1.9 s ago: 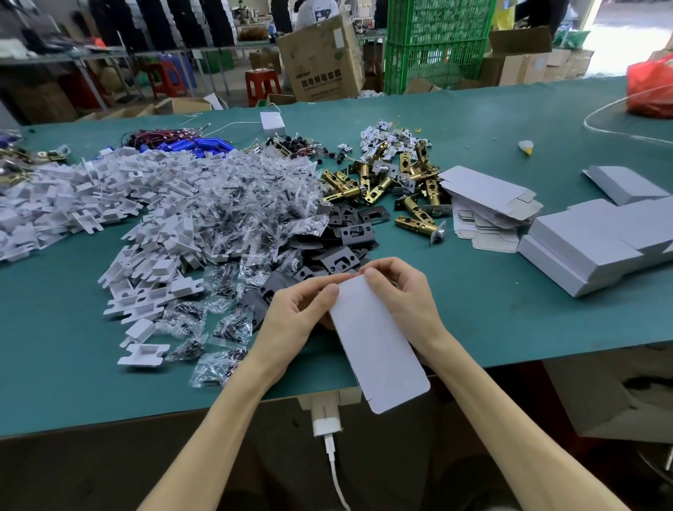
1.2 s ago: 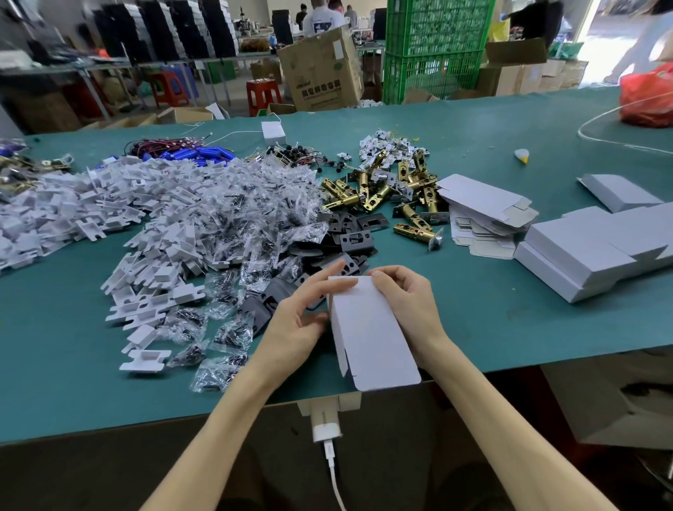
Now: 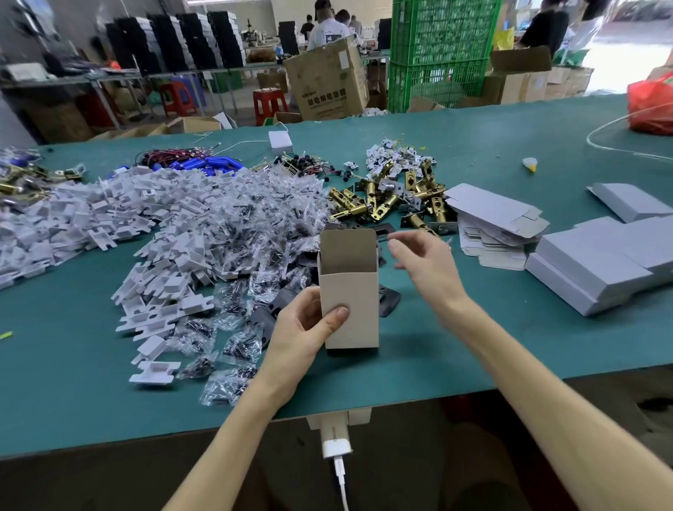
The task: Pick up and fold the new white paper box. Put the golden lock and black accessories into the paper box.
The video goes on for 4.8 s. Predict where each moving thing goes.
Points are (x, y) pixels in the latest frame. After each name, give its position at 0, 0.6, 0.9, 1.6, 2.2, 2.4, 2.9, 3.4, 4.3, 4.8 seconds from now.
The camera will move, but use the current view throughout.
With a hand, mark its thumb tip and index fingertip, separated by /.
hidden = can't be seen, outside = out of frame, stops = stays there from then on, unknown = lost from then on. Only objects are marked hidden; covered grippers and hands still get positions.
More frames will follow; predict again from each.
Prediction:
white paper box: (349, 297) (351, 295) (351, 296) (352, 297) (354, 304) (352, 302) (353, 305) (354, 309) (358, 275) (355, 299)
golden lock latch: (416, 247) (408, 247) (422, 260) (406, 217) (348, 256) (351, 248) hidden hidden hidden hidden
left hand: (345, 308)/(343, 291) (347, 305)/(347, 287) (347, 306)/(347, 288) (346, 308)/(346, 292) (347, 310)/(345, 294) (347, 311)/(345, 293) (349, 313)/(344, 296) (350, 316)/(345, 300) (335, 330)/(332, 315) unknown
right hand: (391, 241)/(388, 239) (409, 250)/(420, 248) (407, 257)/(415, 256) (408, 182)/(415, 178) (322, 236)/(350, 212) (329, 228)/(358, 204) (331, 263)/(346, 253) (349, 257)/(340, 254) (237, 276)/(235, 283) (217, 295)/(204, 296)

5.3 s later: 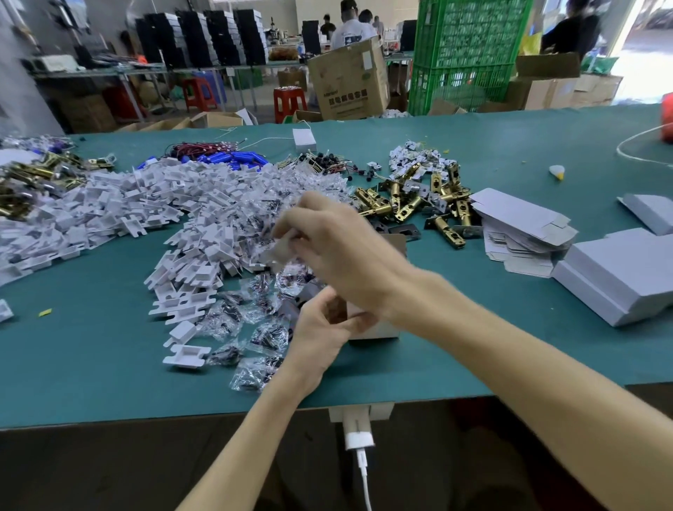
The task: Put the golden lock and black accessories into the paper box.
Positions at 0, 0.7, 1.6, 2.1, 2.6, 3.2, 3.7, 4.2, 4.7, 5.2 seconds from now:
white paper box: (379, 321) (375, 294) (372, 288) (371, 288) (373, 291) (376, 301) stops
white plastic insert: (279, 253) (391, 268) hidden hidden hidden hidden hidden hidden hidden hidden
black strike plate: (417, 300) (417, 300) (410, 301) (407, 280) (402, 219) (375, 253) (373, 257) (374, 228) (381, 241) (367, 258)
left hand: (376, 317)/(367, 296) (377, 312)/(368, 289) (375, 309)/(366, 288) stops
right hand: (285, 244)/(282, 238) (386, 257)/(379, 262) (412, 300)/(403, 298) (413, 276)/(415, 281) (410, 218)/(410, 197) (379, 245)/(371, 237) (379, 254)/(371, 246) (386, 245)/(375, 211) (385, 234)/(384, 228) (383, 251)/(370, 252)

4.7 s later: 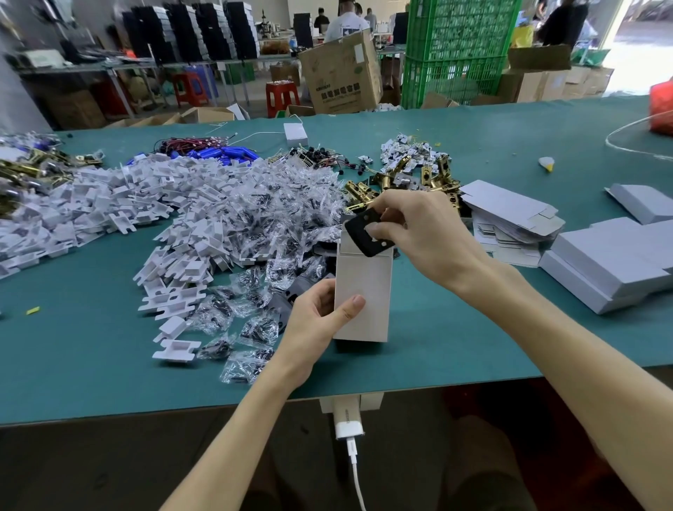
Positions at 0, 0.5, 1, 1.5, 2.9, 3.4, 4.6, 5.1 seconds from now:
white paper box: (364, 291) (364, 293) (362, 293) (364, 297) (366, 298) (370, 265) (365, 290) (365, 290)
black strike plate: (368, 233) (355, 250) hidden hidden hidden hidden hidden hidden
small clear bag of screws: hidden hidden hidden hidden hidden hidden (357, 237) (370, 227)
left hand: (360, 296)/(359, 284) (363, 295)/(360, 282) (362, 296)/(360, 283) (365, 298)/(362, 287) (367, 301)/(356, 286) (358, 308)/(355, 297) (365, 303)/(358, 288) (366, 302)/(360, 286)
right hand: (372, 225)/(371, 220) (370, 243)/(357, 244) (359, 250)/(348, 257) (348, 269)/(349, 266) (313, 214)/(303, 225) (307, 246)/(299, 237) (353, 217)/(356, 212) (379, 216)/(364, 210)

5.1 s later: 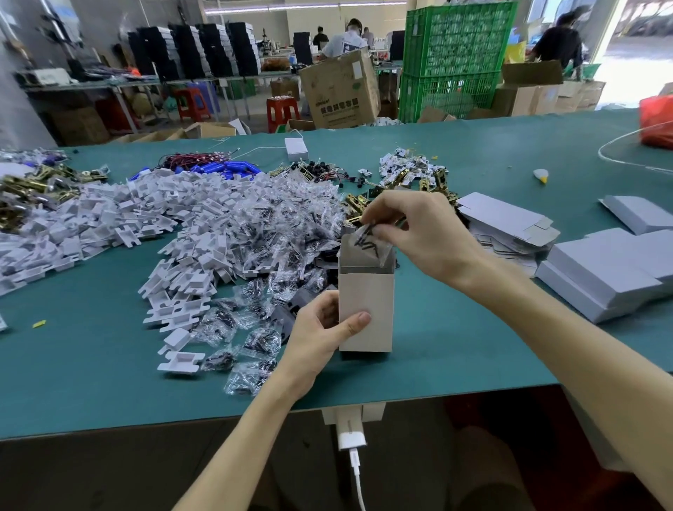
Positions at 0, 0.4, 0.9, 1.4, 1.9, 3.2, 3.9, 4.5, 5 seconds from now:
small clear bag of screws: (370, 240) (369, 265) hidden hidden hidden hidden hidden hidden hidden
left hand: (367, 313)/(361, 297) (366, 313)/(359, 295) (368, 315)/(361, 296) (364, 310)/(335, 255) (362, 310)/(344, 256) (344, 266)/(348, 247) (350, 272)/(358, 268) (357, 275)/(364, 260) (359, 275)/(368, 262)
right hand: (378, 229)/(364, 224) (374, 254)/(371, 256) (411, 260)/(379, 265) (385, 270)/(388, 242) (385, 285)/(382, 268) (376, 301)/(382, 282) (378, 302)/(381, 283) (376, 302)/(377, 275) (376, 303)/(378, 276)

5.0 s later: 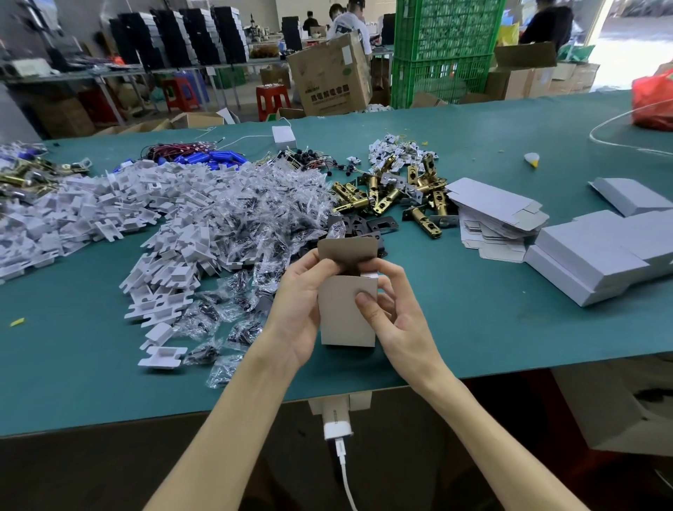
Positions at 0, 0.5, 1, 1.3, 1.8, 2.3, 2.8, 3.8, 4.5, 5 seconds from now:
white paper box: (348, 298) (347, 302) (348, 305) (349, 304) (352, 310) (351, 310) stops
left hand: (342, 263)/(351, 250) (342, 268)/(345, 262) (336, 249)/(350, 262) (345, 268)/(349, 257) (358, 280)/(356, 265) (352, 274)/(356, 268) (356, 287)/(357, 269) (354, 285)/(357, 266) (348, 281)/(359, 267) (340, 273)/(357, 268)
right hand: (358, 292)/(361, 264) (356, 295)/(362, 265) (358, 295)/(371, 254) (363, 286)/(367, 266) (370, 281)/(366, 262) (364, 276)/(361, 265) (367, 266)/(364, 268) (367, 258)/(365, 267) (364, 267)/(364, 268) (365, 293)/(365, 268)

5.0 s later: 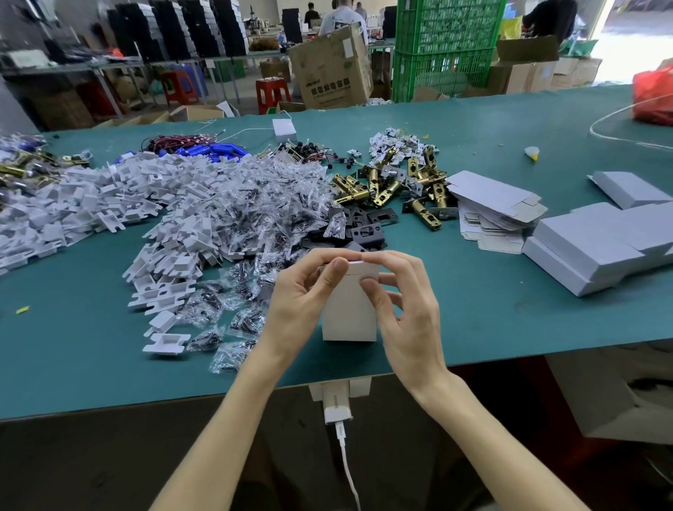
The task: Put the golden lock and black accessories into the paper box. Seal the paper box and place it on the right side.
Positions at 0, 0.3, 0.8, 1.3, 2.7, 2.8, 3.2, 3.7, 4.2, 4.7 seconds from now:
white paper box: (349, 301) (352, 302) (352, 301) (353, 300) (351, 299) (353, 296) (400, 298) (420, 299) (477, 282) (518, 277)
left hand: (341, 261)/(357, 256) (332, 255)/(354, 260) (341, 254)/(349, 255) (353, 262)/(347, 253) (331, 259)/(353, 260) (331, 252)/(352, 261) (379, 309)/(378, 278) (356, 306)/(363, 294) (358, 307)/(369, 298) (360, 308)/(371, 300)
right hand: (365, 281)/(365, 256) (363, 279)/(364, 257) (366, 275)/(367, 254) (373, 281)/(372, 244) (366, 283)/(364, 257) (368, 276)/(363, 253) (415, 263)/(412, 239) (341, 283)/(355, 258) (393, 256)/(412, 238) (445, 252)/(450, 237)

